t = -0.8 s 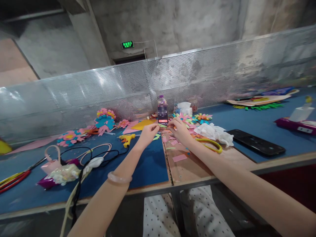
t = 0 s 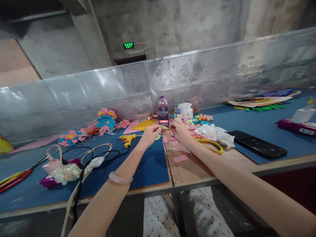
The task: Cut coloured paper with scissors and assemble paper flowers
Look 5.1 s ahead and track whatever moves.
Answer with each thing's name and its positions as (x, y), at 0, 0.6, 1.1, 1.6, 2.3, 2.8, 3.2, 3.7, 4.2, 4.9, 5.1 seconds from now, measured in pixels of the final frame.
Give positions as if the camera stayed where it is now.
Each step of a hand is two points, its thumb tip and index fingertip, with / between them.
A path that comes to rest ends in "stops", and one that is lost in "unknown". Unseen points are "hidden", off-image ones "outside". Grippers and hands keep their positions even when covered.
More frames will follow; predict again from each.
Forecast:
left hand: (163, 127)/(166, 128) (162, 127)/(166, 127) (163, 127)/(167, 127) (165, 129)/(166, 129) (161, 126)/(164, 127) (162, 127)/(165, 127) (163, 128)/(165, 131) (165, 131)/(165, 135) (164, 132)/(166, 129) stops

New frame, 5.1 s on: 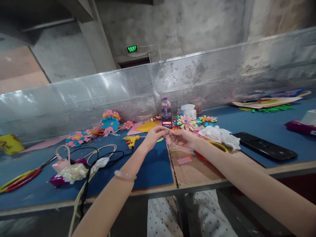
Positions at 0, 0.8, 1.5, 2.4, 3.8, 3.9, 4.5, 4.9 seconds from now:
small light green paper piece: (169, 130) (167, 127) (166, 127) (166, 131) (164, 126) stops
right hand: (171, 133)/(170, 136) (170, 129)/(167, 129) (168, 128)/(167, 129) (168, 131)/(168, 132) (167, 128)/(167, 129) stops

